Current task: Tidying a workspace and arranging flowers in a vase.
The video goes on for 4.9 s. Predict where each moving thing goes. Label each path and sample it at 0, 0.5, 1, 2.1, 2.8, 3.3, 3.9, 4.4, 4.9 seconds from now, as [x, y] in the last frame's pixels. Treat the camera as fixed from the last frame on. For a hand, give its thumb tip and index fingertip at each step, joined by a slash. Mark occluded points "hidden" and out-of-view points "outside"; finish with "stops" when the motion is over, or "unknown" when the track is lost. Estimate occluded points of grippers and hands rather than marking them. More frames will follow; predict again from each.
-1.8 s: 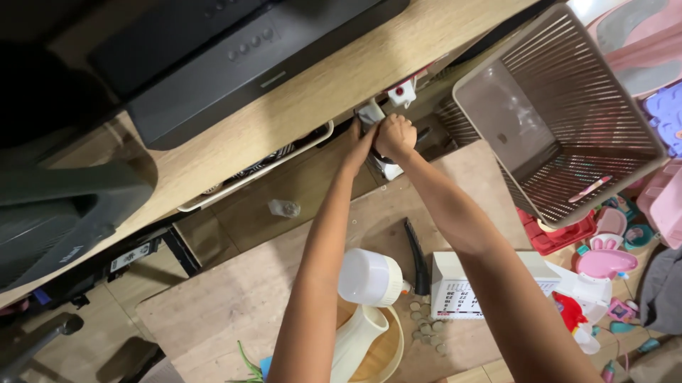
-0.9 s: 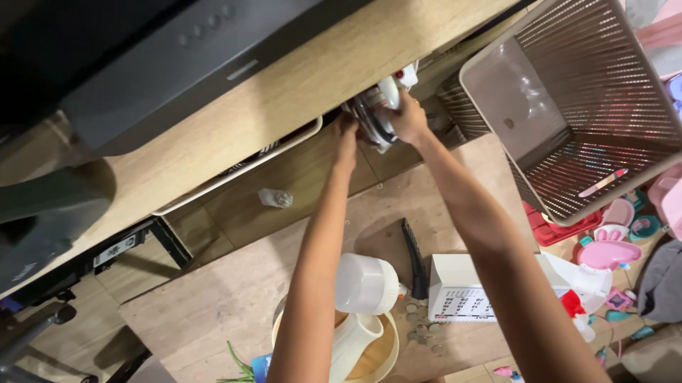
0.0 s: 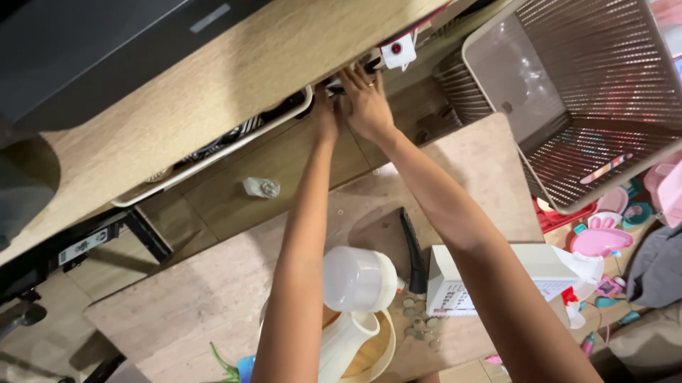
white charger with black cable: [346, 81] [337, 55] stops
black remote control: [412, 251] [412, 251] [354, 176] [182, 37] stops
large white light bulb: [360, 280] [360, 280] [360, 280] [360, 280] [276, 288] [192, 344] [185, 198] [225, 137] hidden
left hand: [314, 89]/[320, 77] [374, 130]/[369, 108] [353, 133]/[362, 144] [222, 131]/[175, 109] [313, 257]/[292, 225] [247, 252]/[231, 239] [201, 168]/[224, 168] [255, 141]/[245, 128] [251, 145]/[250, 133]
right hand: [346, 100]/[342, 67] [387, 138]/[390, 128] [374, 152]/[377, 137] [258, 153]/[233, 109] [324, 268]/[325, 214] [261, 292]/[265, 241] [254, 178]/[261, 160] [270, 133]/[269, 130] [255, 155]/[244, 132]

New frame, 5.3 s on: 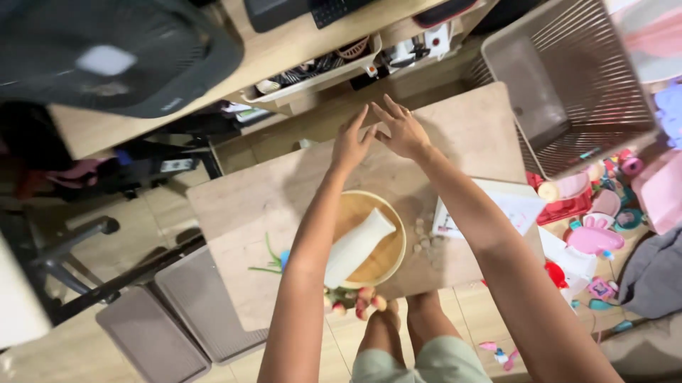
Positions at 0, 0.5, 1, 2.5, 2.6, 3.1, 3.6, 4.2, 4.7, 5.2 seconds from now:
white ribbed vase: [357, 246] [357, 246] [357, 246] [357, 246] [357, 246] [357, 246] [357, 246] [357, 246] [357, 246] [357, 200]
left hand: [376, 129]/[367, 106] [361, 162]/[356, 128] [300, 248]/[292, 216] [479, 258]/[506, 228] [522, 268]/[562, 239] outside [599, 287]/[660, 264] [373, 281]/[356, 253] [360, 255]/[342, 225] [350, 237]/[338, 210]
right hand: [375, 135]/[373, 101] [396, 170]/[407, 123] [341, 228]/[334, 195] [588, 297]/[637, 270] [662, 322]/outside outside outside [499, 272]/[503, 237] [425, 237]/[436, 211] [362, 203]/[386, 193]

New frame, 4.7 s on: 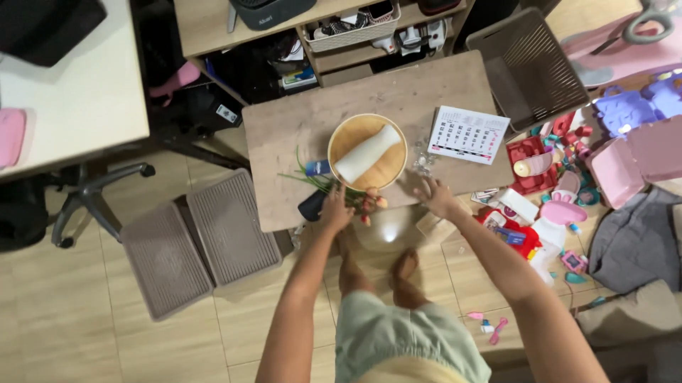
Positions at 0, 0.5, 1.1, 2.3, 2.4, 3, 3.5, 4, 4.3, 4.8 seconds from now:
white ribbed vase: [367, 153] [360, 168] [303, 161] [304, 174] [312, 176] [398, 202] [457, 230] [317, 196] [283, 193] [268, 182]
left hand: [355, 209]/[341, 178] [348, 201]/[339, 174] [312, 190]/[287, 170] [324, 183]/[304, 161] [335, 198]/[317, 168] [394, 221]/[394, 194] [436, 241]/[437, 210] [332, 200]/[306, 188] [311, 198]/[287, 184] [329, 233]/[318, 216]
right hand: [414, 189]/[426, 171] [361, 175]/[383, 169] [292, 174]/[308, 149] [335, 216]/[346, 193] [336, 210]/[351, 184] [380, 209]/[411, 185] [417, 233]/[449, 211] [371, 231]/[387, 209] [342, 232]/[345, 220] [348, 254]/[350, 234]

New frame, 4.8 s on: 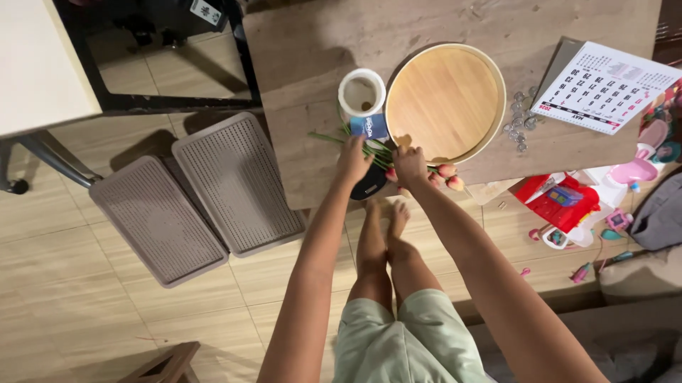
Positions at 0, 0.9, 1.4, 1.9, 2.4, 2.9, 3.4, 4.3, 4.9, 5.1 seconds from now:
black zip case: [369, 183] [360, 157] [374, 127] [356, 131] stops
peach artificial tulip: hidden hidden hidden hidden [598, 108] outside [563, 135] [360, 47] stops
peach artificial tulip: hidden hidden hidden hidden hidden [680, 89] [309, 9] [221, 96] outside outside
left hand: [373, 154]/[360, 132] [362, 169]/[365, 139] [375, 156]/[377, 122] [421, 108]/[424, 114] [493, 131]/[486, 136] [523, 115]/[520, 105] [384, 147]/[377, 138] [357, 132]/[351, 125] [348, 76]/[339, 64] [381, 108]/[376, 106]
right hand: [394, 181]/[398, 157] [398, 146]/[402, 144] [423, 100]/[424, 96] [455, 109]/[454, 100] [514, 149]/[515, 133] [636, 190]/[634, 174] [563, 139]/[547, 121] [457, 96]/[458, 79] [458, 103]/[451, 100] [451, 119]/[445, 120]

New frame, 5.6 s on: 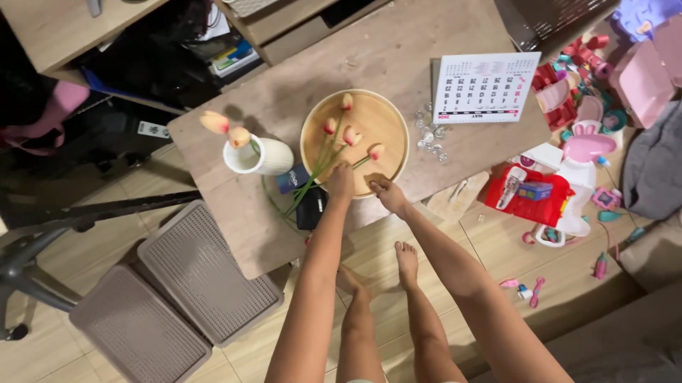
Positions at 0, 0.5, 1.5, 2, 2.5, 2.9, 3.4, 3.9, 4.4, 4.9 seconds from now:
peach artificial tulip: [375, 152] [360, 103] [255, 139] [189, 99] stops
peach artificial tulip: [330, 127] [330, 127] [330, 127] [330, 127] [317, 116] [286, 68] [291, 21] [220, 129] stops
peach artificial tulip: [347, 102] [347, 102] [347, 102] [347, 102] [347, 102] [347, 102] [347, 102] [347, 102] [347, 102] [349, 83]
left hand: [347, 172]/[349, 170] [336, 150]/[332, 139] [233, 188]/[223, 181] [301, 178]/[296, 165] [307, 169]/[301, 160] [284, 140]/[282, 133] [198, 113]/[193, 104] [251, 164]/[248, 159] [299, 184]/[290, 167] [301, 169]/[298, 167]
right hand: [370, 183]/[373, 188] [337, 142]/[338, 140] [268, 152]/[273, 147] [311, 160]/[311, 157] [307, 154]/[305, 147] [280, 118]/[276, 117] [215, 64]/[218, 61] [284, 148]/[286, 144] [307, 168]/[306, 164] [305, 155]/[313, 147]

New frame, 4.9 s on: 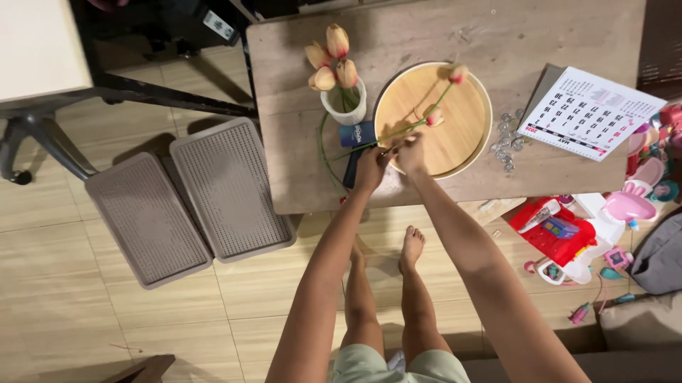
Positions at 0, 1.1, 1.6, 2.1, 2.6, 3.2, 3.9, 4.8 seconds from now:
peach artificial tulip: [457, 74] [340, 158] stops
peach artificial tulip with open petals: [433, 116] [433, 116] [443, 139] [440, 137] [451, 120] [607, 138] [375, 215] [375, 215]
peach artificial tulip: [344, 201] [344, 201] [344, 201] [344, 201] [344, 201] [352, 227] [361, 256] [357, 256]
left hand: [389, 154]/[385, 150] [352, 193]/[356, 176] [381, 191]/[385, 170] [395, 197]/[392, 184] [404, 193]/[407, 188] [391, 241]/[388, 216] [329, 246]/[334, 239] [346, 244]/[349, 233]
right hand: [395, 139]/[403, 133] [387, 153]/[397, 135] [410, 181]/[409, 181] [406, 171]/[402, 168] [412, 177]/[409, 177] [475, 205]/[468, 201] [364, 245]/[362, 237] [356, 269]/[346, 262]

